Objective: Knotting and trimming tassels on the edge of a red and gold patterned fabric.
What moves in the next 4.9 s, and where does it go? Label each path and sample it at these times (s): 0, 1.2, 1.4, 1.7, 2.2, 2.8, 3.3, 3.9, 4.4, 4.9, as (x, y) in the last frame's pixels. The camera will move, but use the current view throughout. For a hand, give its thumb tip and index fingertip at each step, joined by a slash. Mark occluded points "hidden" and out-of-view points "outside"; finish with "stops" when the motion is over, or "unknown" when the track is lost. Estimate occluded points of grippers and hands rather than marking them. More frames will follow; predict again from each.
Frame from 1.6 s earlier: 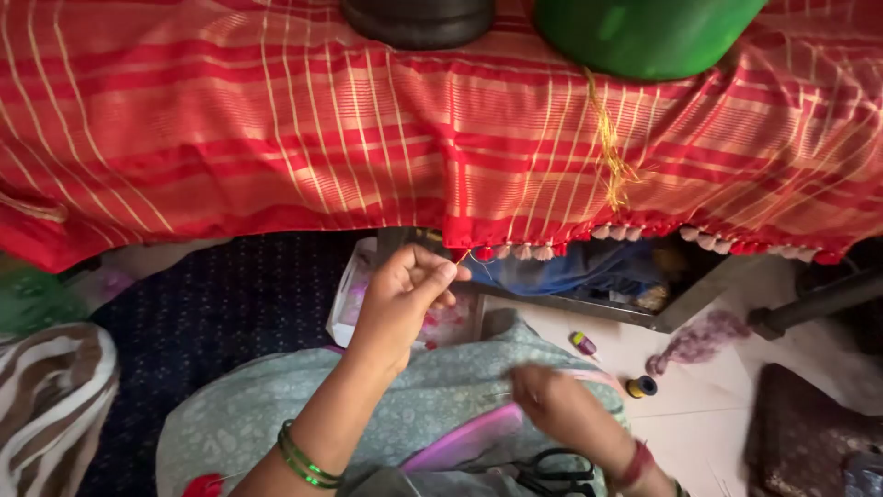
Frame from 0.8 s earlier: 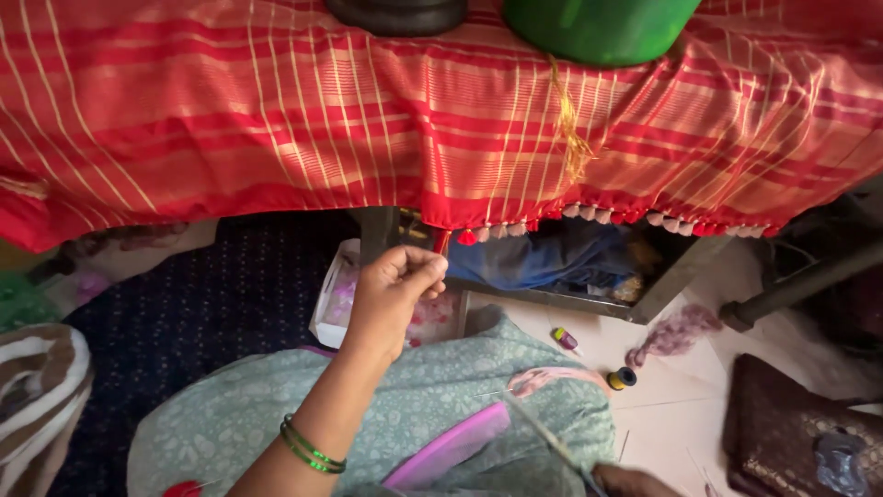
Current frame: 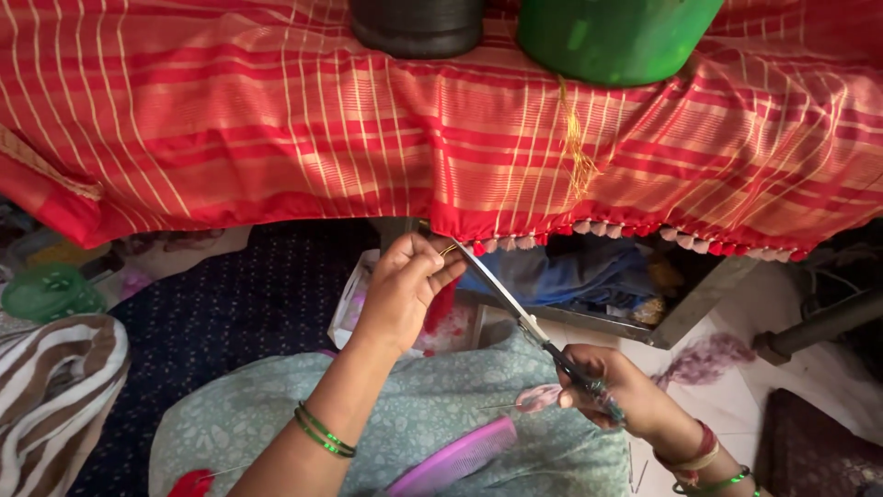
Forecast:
black-handled scissors: (541, 340) (542, 275) (539, 278) (534, 275) (554, 419) (541, 428) (527, 438) stops
red thread bundle with needle: (440, 301) (448, 282) (448, 288) (446, 296) (423, 322) (457, 329) (585, 312) (736, 276) (787, 309) (598, 372)
red and gold patterned fabric: (436, 135) (436, 135) (436, 135) (436, 135) (436, 135) (436, 135) (449, 160) (447, 172) (455, 172) (485, 161)
left hand: (436, 255)/(431, 255) (453, 253)/(466, 257) (456, 252)/(467, 253) (453, 253)/(467, 252) (426, 310)/(434, 314) (430, 286)/(447, 297) (460, 234)/(492, 239) (463, 262)/(485, 257) (346, 240)/(355, 237) (500, 355)/(504, 329)
right hand: (557, 401)/(573, 392) (563, 324)/(581, 278) (570, 321)/(579, 285) (566, 321)/(585, 290) (588, 461)/(581, 436) (491, 371)/(475, 359) (590, 317)/(594, 317) (800, 270)/(797, 282) (842, 294)/(843, 297) (583, 362)/(578, 351)

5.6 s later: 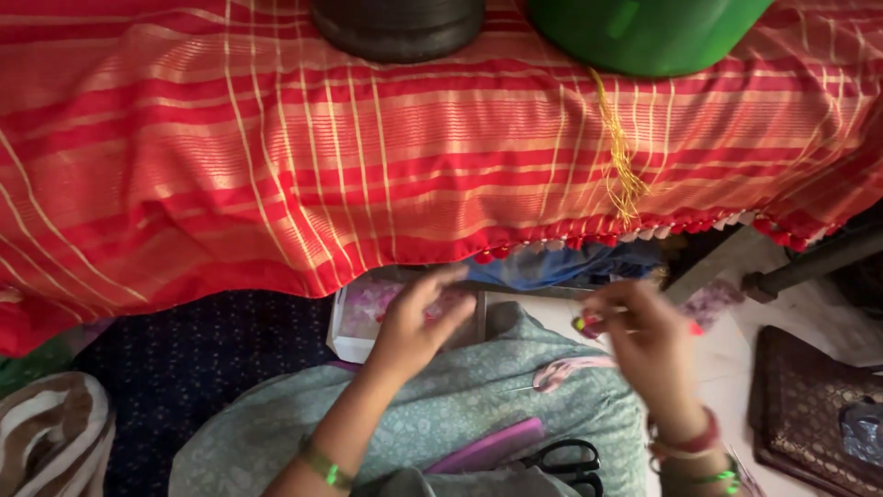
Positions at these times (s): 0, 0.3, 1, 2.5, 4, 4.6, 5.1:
red thread bundle with needle: (642, 324) (510, 332) (466, 317) (500, 295) (548, 203) (475, 318) (462, 297)
red and gold patterned fabric: (476, 159) (469, 159) (464, 174) (491, 165) (481, 164) (472, 163) (469, 150)
left hand: (469, 304)/(463, 275) (491, 267)/(498, 264) (465, 290)/(470, 274) (496, 265)/(522, 289) (479, 248)/(495, 260) (479, 284)/(493, 292) (453, 278)/(451, 273)
right hand: (601, 305)/(598, 300) (540, 316)/(541, 304) (489, 299)/(484, 295) (541, 265)/(538, 259) (680, 96)/(700, 102) (517, 384)/(496, 376) (490, 245)/(481, 242)

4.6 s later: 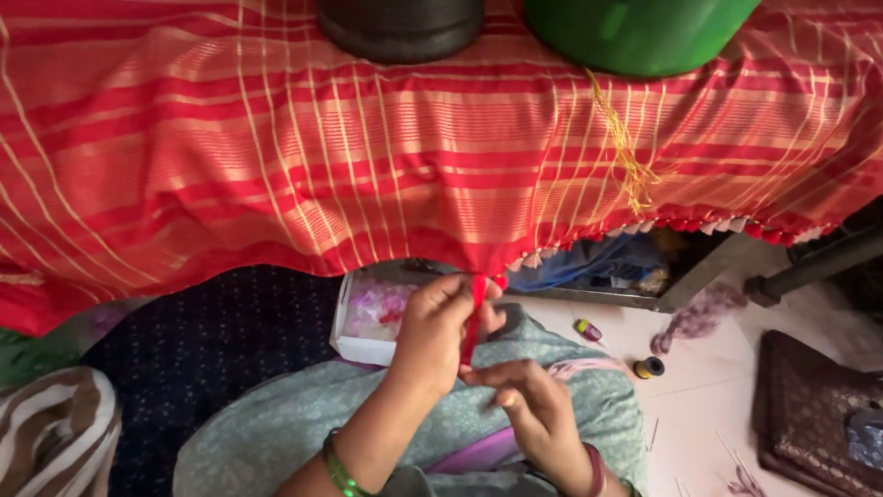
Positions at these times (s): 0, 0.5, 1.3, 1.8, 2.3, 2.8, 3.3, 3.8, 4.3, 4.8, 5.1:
pink comb: (476, 451) (476, 451) (464, 440) (534, 318) (539, 352) (514, 423) (489, 457) stops
red thread bundle with needle: (473, 318) (461, 296) (453, 278) (449, 310) (465, 288) (495, 311) (484, 330) (474, 306) (495, 308) (502, 315) (469, 322)
red and gold patterned fabric: (472, 163) (469, 149) (452, 212) (474, 148) (478, 150) (479, 154) (474, 161) (466, 150) (469, 154) (475, 168) (465, 158)
left hand: (477, 283)/(492, 292) (452, 277)/(450, 272) (466, 235)/(467, 247) (482, 244)/(486, 247) (478, 249)/(489, 253) (487, 259)/(494, 276) (475, 298)/(477, 295) (480, 245)/(493, 247) (485, 254)/(493, 270) (450, 277)/(474, 250) (478, 273)/(483, 269)
right hand: (514, 384)/(494, 376) (490, 245)/(480, 241) (468, 453)/(450, 432) (548, 307)/(514, 279) (529, 328)/(508, 314) (519, 429)/(487, 412) (488, 254)/(473, 262) (499, 296)/(473, 304) (502, 323)/(484, 345) (500, 271)/(483, 302) (474, 324)/(457, 347)

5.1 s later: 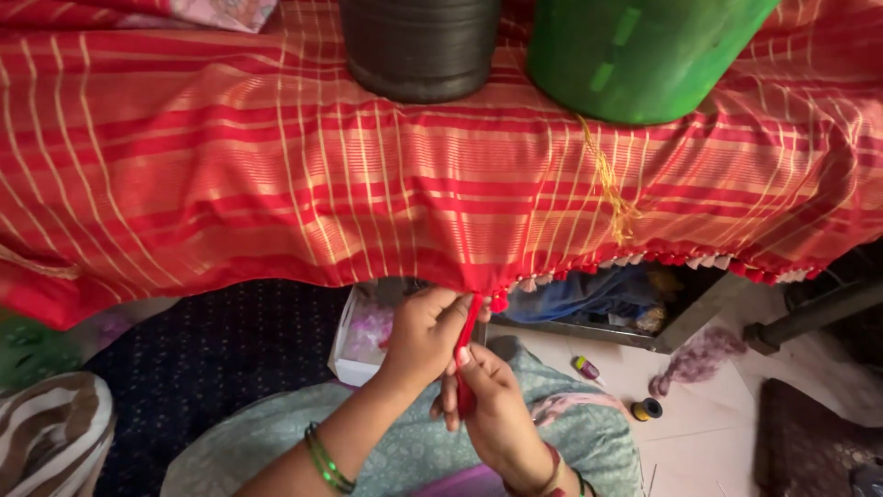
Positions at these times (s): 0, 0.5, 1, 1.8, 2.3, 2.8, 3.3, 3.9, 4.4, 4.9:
red thread bundle with needle: (465, 348) (470, 303) (472, 322) (472, 349) (472, 331) (472, 315) (456, 327) (464, 321) (482, 309) (469, 319)
gold thread strand: hidden hidden hidden hidden hidden hidden hidden (608, 242) (537, 281) (479, 312)
left hand: (475, 299)/(481, 296) (464, 297)/(475, 309) (479, 282)/(470, 304) (485, 295)/(485, 313) (477, 281)/(473, 298) (477, 285)/(472, 300) (479, 284)/(480, 288) (481, 284)/(481, 291) (466, 286)/(470, 289) (472, 283)/(477, 294)
right hand: (471, 350)/(453, 372) (486, 280)/(476, 294) (479, 304)/(476, 315) (491, 306)/(474, 319) (581, 204)/(585, 190) (592, 222)/(584, 220) (594, 247)/(613, 241) (594, 233)/(595, 242) (571, 352)/(575, 368) (513, 330)/(501, 303)

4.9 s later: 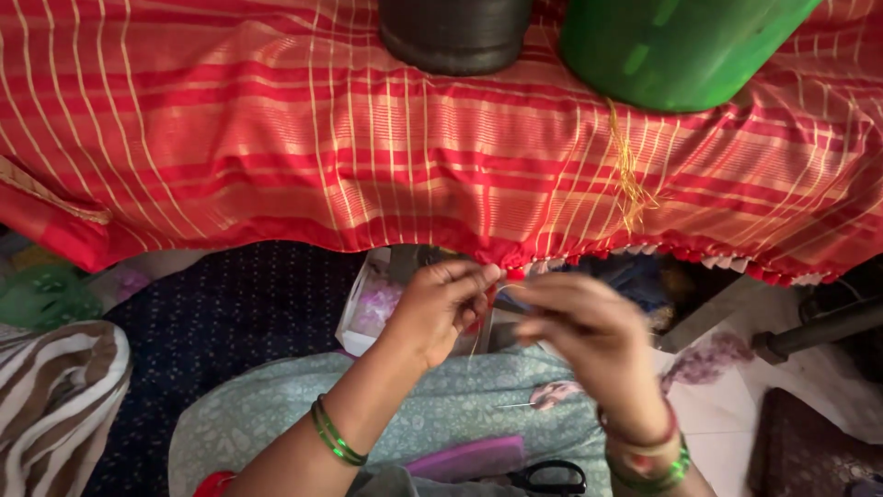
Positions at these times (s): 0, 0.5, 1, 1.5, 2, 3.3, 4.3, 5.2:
red thread bundle with needle: (481, 306) (470, 296) (468, 302) (453, 316) (452, 300) (454, 322) hidden (477, 304)
gold thread strand: (494, 301) (478, 320) hidden hidden hidden hidden (480, 280) (474, 273)
left hand: (487, 270)/(491, 282) (483, 270)/(493, 277) (479, 269)/(481, 278) (473, 282)/(478, 273) (478, 283)/(474, 275) (474, 287)/(478, 287) (477, 287)/(473, 280) (464, 277)/(457, 278)
right hand: (529, 322)/(520, 294) (493, 340)/(501, 294) (508, 314)/(512, 308) (459, 274)/(450, 260) (459, 252)/(449, 233) (509, 289)/(508, 277) (497, 277)/(490, 278) (487, 274)/(487, 274)

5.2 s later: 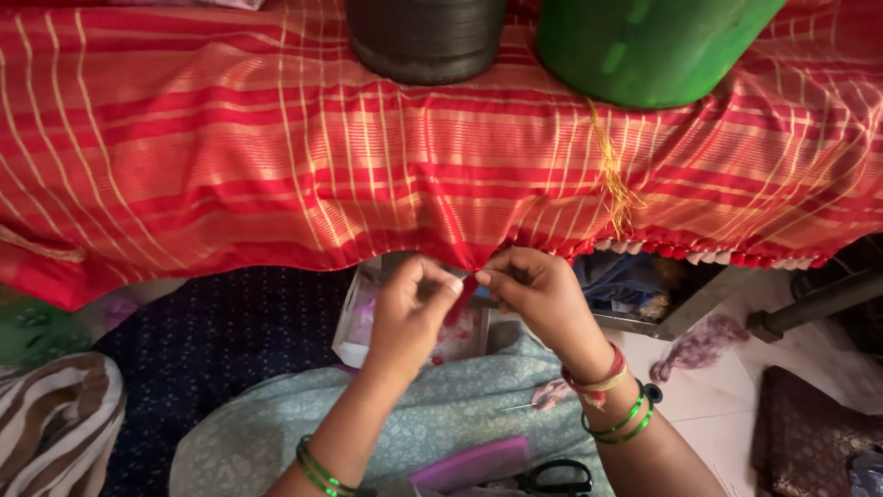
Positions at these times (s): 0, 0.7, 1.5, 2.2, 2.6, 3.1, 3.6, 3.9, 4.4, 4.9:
gold thread strand: (469, 276) (471, 279) (473, 283) (491, 284) (472, 279) (471, 277) (472, 278) (476, 282) (482, 288) (474, 291)
left hand: (459, 281)/(453, 283) (469, 292)/(470, 286) (467, 290)/(467, 289) (476, 301)/(470, 288) (455, 292)/(456, 281) (452, 281)/(443, 283) (465, 286)/(463, 281) (450, 285)/(443, 279) (477, 298)/(473, 290) (451, 272)/(447, 279)
right hand: (482, 276)/(482, 277) (502, 287)/(477, 275) (488, 292)/(483, 276) (488, 292)/(492, 288) (494, 283)/(489, 275) (504, 283)/(497, 270) (483, 281)/(481, 251) (468, 286)/(460, 267) (489, 307)/(489, 286) (495, 285)/(504, 287)

